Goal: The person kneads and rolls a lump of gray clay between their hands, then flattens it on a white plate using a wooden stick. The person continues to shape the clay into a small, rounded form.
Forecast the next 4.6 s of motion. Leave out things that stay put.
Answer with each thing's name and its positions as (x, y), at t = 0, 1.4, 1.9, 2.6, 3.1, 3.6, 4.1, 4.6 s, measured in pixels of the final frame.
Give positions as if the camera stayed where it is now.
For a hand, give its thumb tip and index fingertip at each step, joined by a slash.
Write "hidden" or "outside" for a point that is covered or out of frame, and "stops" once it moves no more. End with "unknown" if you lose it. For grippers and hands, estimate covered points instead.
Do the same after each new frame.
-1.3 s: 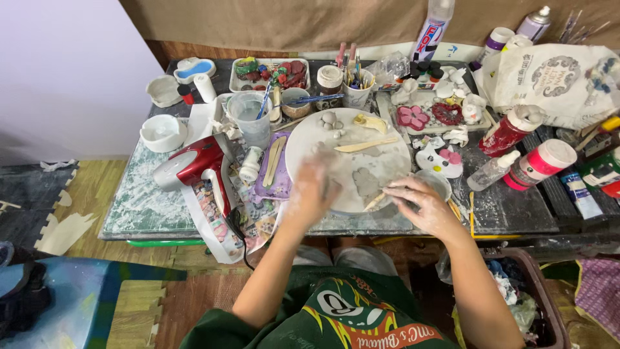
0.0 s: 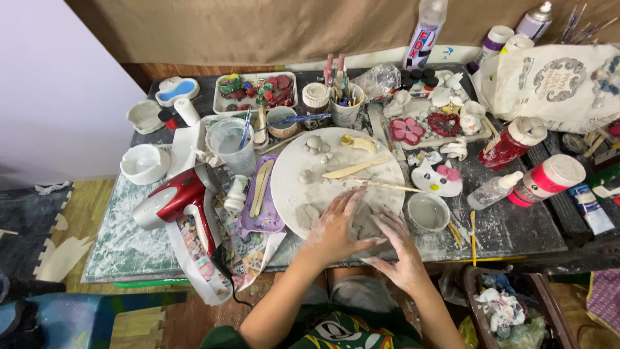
left hand: (378, 243)/(362, 186) (356, 233)/(356, 203) (362, 230)/(359, 193) (364, 235)/(359, 193) (360, 216)/(362, 195) (342, 200)/(343, 183) (334, 205)/(337, 187) (335, 208)/(335, 194)
right hand: (367, 258)/(376, 219) (375, 229)/(369, 217) (380, 207)/(380, 188) (377, 219)/(378, 204) (381, 222)/(382, 211) (376, 208)/(378, 196) (355, 230)/(360, 200) (356, 228)/(356, 200)

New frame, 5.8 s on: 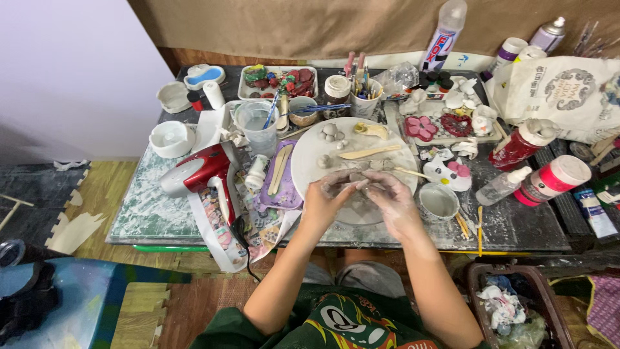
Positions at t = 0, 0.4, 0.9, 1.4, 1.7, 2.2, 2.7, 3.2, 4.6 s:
gray clay slab: (359, 183) (332, 170) (339, 176) (340, 176) (339, 180) (340, 180) (341, 182) (342, 182) (343, 187)
left hand: (354, 185)/(352, 173) (324, 168)/(325, 161) (332, 174)/(333, 165) (330, 178)/(329, 171) (330, 182)/(330, 172) (330, 184)/(331, 174) (331, 187)/(332, 175) (334, 188)/(334, 175) (347, 193)/(343, 182)
right hand: (369, 190)/(367, 175) (341, 180)/(345, 172) (352, 177)/(353, 164) (347, 184)/(347, 173) (350, 185)/(349, 176) (352, 187)/(351, 179) (355, 188)/(353, 183) (359, 191)/(356, 175) (374, 178)/(376, 175)

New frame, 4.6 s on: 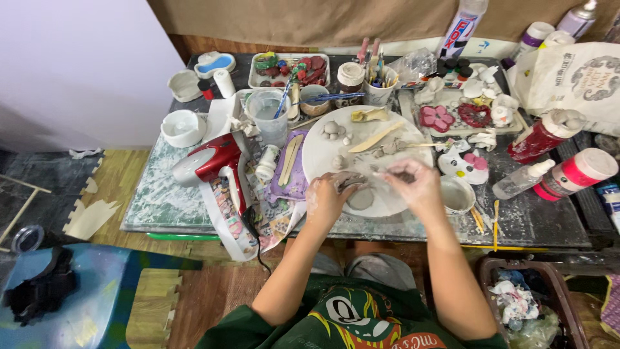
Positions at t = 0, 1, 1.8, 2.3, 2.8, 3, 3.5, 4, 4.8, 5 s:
gray clay slab: (353, 181) (367, 193) (383, 201) (381, 201) (368, 183) (367, 183) (359, 182) (353, 178) (359, 179) (360, 180)
right hand: (384, 173)/(387, 169) (373, 207)/(377, 185) (367, 218)/(379, 182) (362, 212)/(379, 181) (375, 191)/(379, 186) (374, 190)/(377, 186) (365, 190)/(364, 172) (363, 181)/(364, 172) (369, 183)/(371, 177) (373, 181)/(371, 174)

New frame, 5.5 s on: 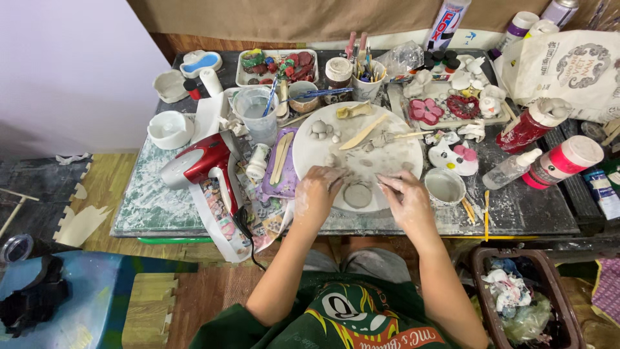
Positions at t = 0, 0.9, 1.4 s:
right hand: (382, 187)/(379, 176) (371, 208)/(380, 183) (367, 212)/(386, 183)

